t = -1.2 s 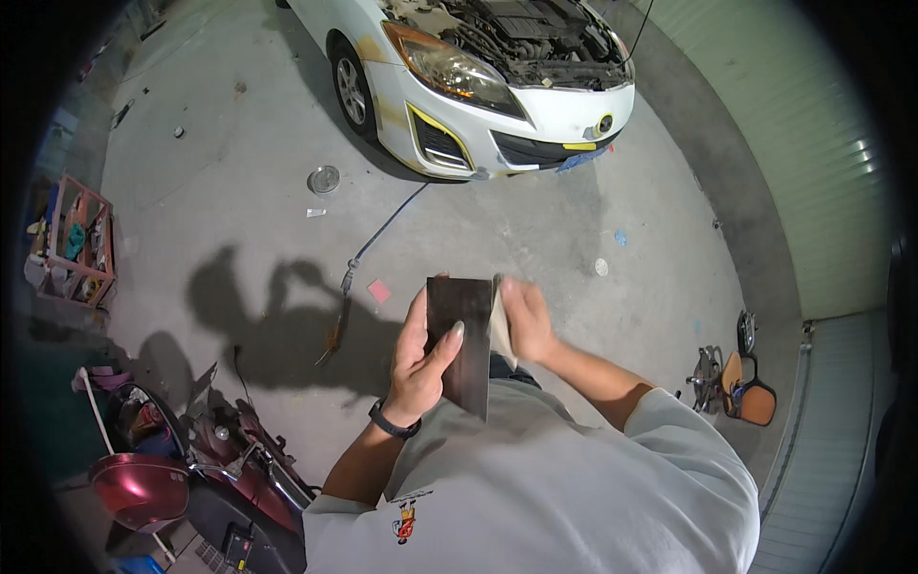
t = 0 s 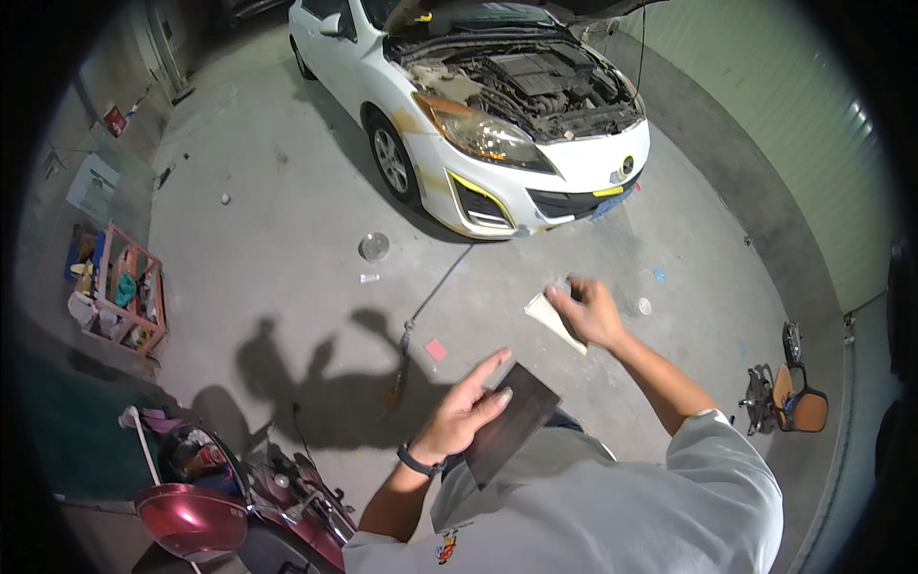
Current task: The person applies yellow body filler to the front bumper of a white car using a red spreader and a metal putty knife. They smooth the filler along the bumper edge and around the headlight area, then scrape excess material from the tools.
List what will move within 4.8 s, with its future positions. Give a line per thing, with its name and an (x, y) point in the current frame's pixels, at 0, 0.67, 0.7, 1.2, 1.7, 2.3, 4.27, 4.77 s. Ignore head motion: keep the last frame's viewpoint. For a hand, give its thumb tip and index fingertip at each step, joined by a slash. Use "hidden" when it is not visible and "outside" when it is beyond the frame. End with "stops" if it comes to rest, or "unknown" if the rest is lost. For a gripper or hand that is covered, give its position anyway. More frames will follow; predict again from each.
dark metal putty scraper: (512, 419) (462, 373) (475, 383) (511, 317) (593, 271) (656, 261) hidden hidden
folded beige sandpaper: (555, 317) (491, 345) (497, 328) (545, 345) (624, 277) (679, 296) hidden hidden
left hand: (502, 392)/(503, 352) (462, 362)/(471, 335) (463, 360)/(470, 336) (504, 313)/(510, 301) (592, 258)/(588, 256) (657, 249)/(649, 240) (715, 223)/(719, 237) (714, 242)/(709, 250)
right hand: (540, 304)/(562, 320) (505, 337)/(502, 338) (505, 339)/(503, 338) (562, 363)/(553, 350) (637, 296)/(635, 282) (689, 296)/(682, 300) (733, 220)/(733, 219) (754, 281)/(751, 288)

